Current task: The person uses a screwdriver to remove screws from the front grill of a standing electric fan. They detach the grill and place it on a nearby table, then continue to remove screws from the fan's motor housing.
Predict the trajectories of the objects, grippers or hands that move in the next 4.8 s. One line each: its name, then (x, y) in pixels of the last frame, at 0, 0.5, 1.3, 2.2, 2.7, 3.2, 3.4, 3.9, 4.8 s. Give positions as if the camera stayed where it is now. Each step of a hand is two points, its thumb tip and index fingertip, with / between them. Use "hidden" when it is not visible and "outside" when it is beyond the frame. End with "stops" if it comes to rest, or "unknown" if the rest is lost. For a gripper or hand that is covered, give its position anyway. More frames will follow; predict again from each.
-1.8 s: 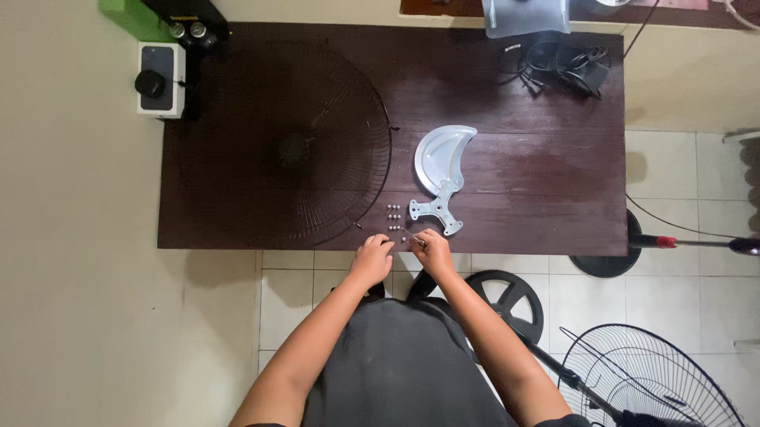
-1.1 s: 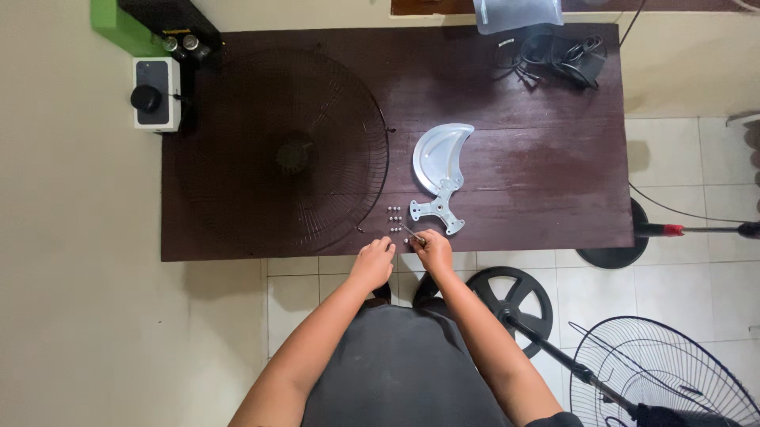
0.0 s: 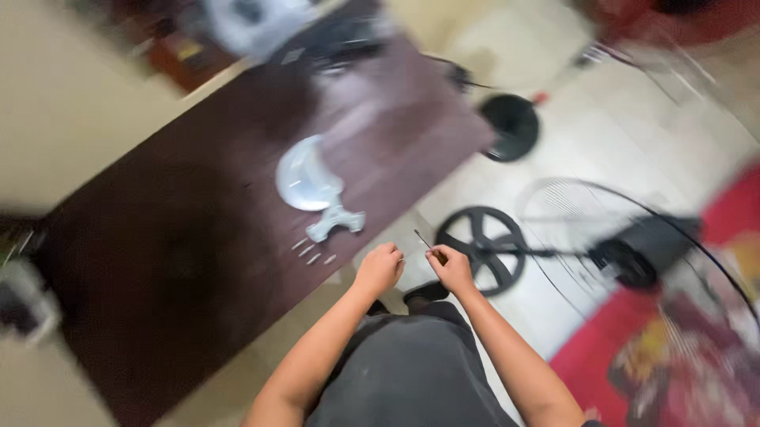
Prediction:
yellow and black screwdriver: (429, 247) (556, 306) (619, 308) (611, 302) (606, 299) (597, 296) (598, 298) (609, 299) (598, 302)
black standing fan with wire grill: (623, 259) (623, 259) (614, 261) (623, 260) (612, 255) (608, 254) (603, 252) (610, 249) (603, 251)
left hand: (402, 263)/(399, 261) (531, 300)/(533, 294) (594, 270)/(586, 275) (595, 267)/(594, 273) (591, 269)/(578, 270) (588, 270)/(580, 277) (585, 268)/(583, 273) (590, 274)/(602, 279) (590, 269)/(598, 279)
right hand: (428, 255)/(431, 253) (551, 318)/(542, 311) (605, 315)/(618, 309) (603, 306)/(601, 302) (601, 302)/(587, 306) (596, 305)/(580, 301) (598, 305)/(587, 303) (603, 301)/(601, 308) (589, 304)/(592, 312)

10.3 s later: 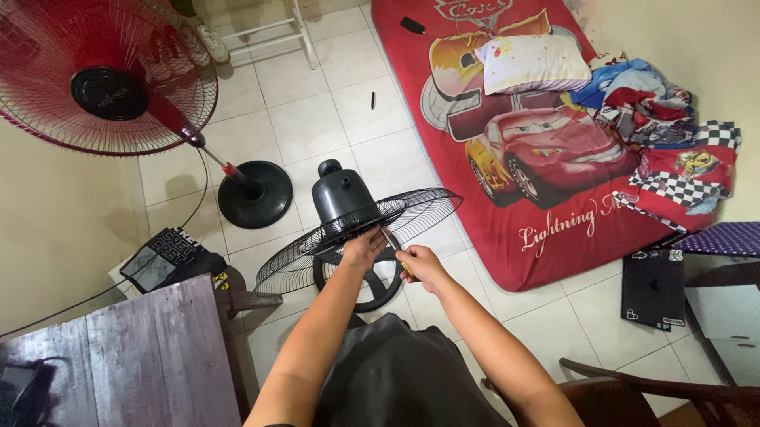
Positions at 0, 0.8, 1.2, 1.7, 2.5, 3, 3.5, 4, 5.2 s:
yellow and black screwdriver: (398, 253) (395, 254) (396, 254) (399, 254) (389, 268) (323, 327) outside outside outside
black standing fan with wire grill: (349, 219) (347, 220) (346, 220) (349, 220) (312, 228) stops
small metal screw: hidden hidden hidden hidden (373, 269) (315, 327) outside outside hidden
left hand: (376, 228)/(381, 227) (367, 228)/(376, 226) (368, 227)/(376, 227) (372, 228)/(377, 228) (365, 265)/(369, 268) (318, 331)/(321, 329) outside outside outside
right hand: (397, 253)/(401, 261) (396, 255)/(398, 261) (398, 255)/(399, 262) (401, 257)/(407, 263) (381, 269)/(393, 272) (318, 336)/(314, 331) outside outside outside

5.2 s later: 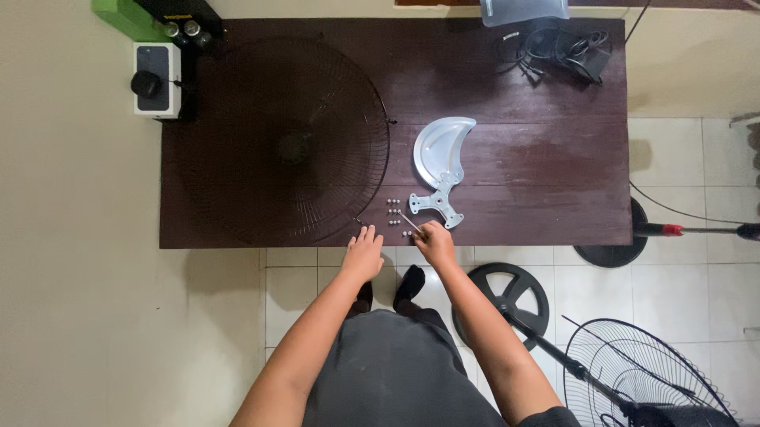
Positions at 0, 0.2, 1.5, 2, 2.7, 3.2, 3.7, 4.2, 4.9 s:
yellow and black screwdriver: (413, 225) (410, 226) (498, 308) (540, 400) (601, 412) (601, 403) stops
black standing fan with wire grill: (659, 403) (659, 403) (659, 403) (659, 403) outside outside stops
left hand: (381, 261)/(379, 238) (379, 259)/(376, 238) (442, 303)/(443, 292) (549, 320)/(553, 302) (669, 348)/(695, 350) (677, 336)/(685, 338) stops
right hand: (414, 235)/(419, 231) (412, 234)/(417, 230) (492, 311)/(494, 316) (524, 403)/(525, 397) (589, 407)/(600, 413) (594, 396)/(605, 403) stops

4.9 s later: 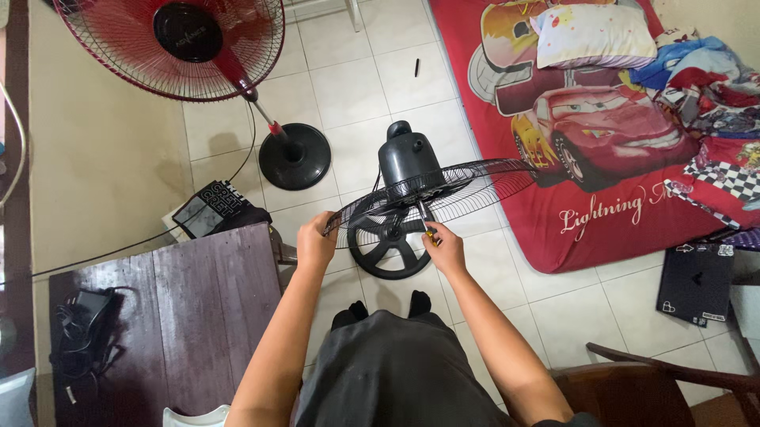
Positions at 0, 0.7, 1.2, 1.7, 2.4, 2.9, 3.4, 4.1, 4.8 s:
right hand: (423, 236)/(426, 224) (433, 231)/(428, 226) (430, 234)/(422, 235) (430, 234)/(423, 233) (430, 233)/(422, 232) (429, 233)/(422, 233) (429, 233)/(422, 232) (431, 230)/(423, 240) (422, 228)/(426, 243)

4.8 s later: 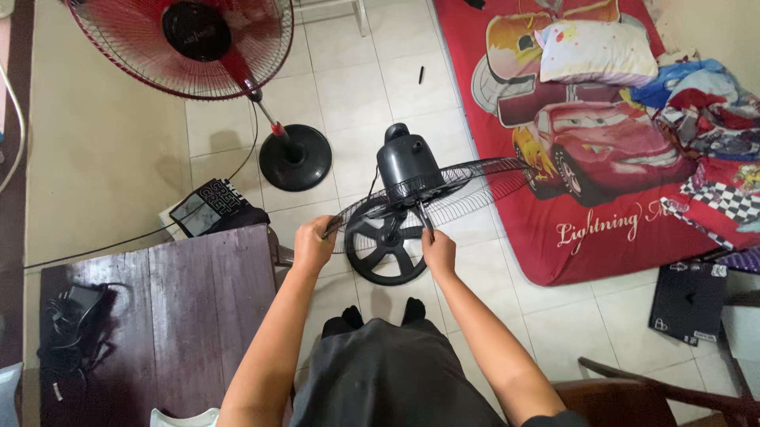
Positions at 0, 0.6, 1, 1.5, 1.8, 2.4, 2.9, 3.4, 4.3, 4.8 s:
right hand: (425, 230)/(428, 245) (425, 237)/(421, 247) (423, 236)/(416, 245) (416, 240)/(419, 244) (427, 236)/(421, 245) (427, 240)/(418, 246) (416, 240)/(425, 241) (424, 242)/(428, 243) (422, 239)/(424, 247) (417, 244)/(425, 241)

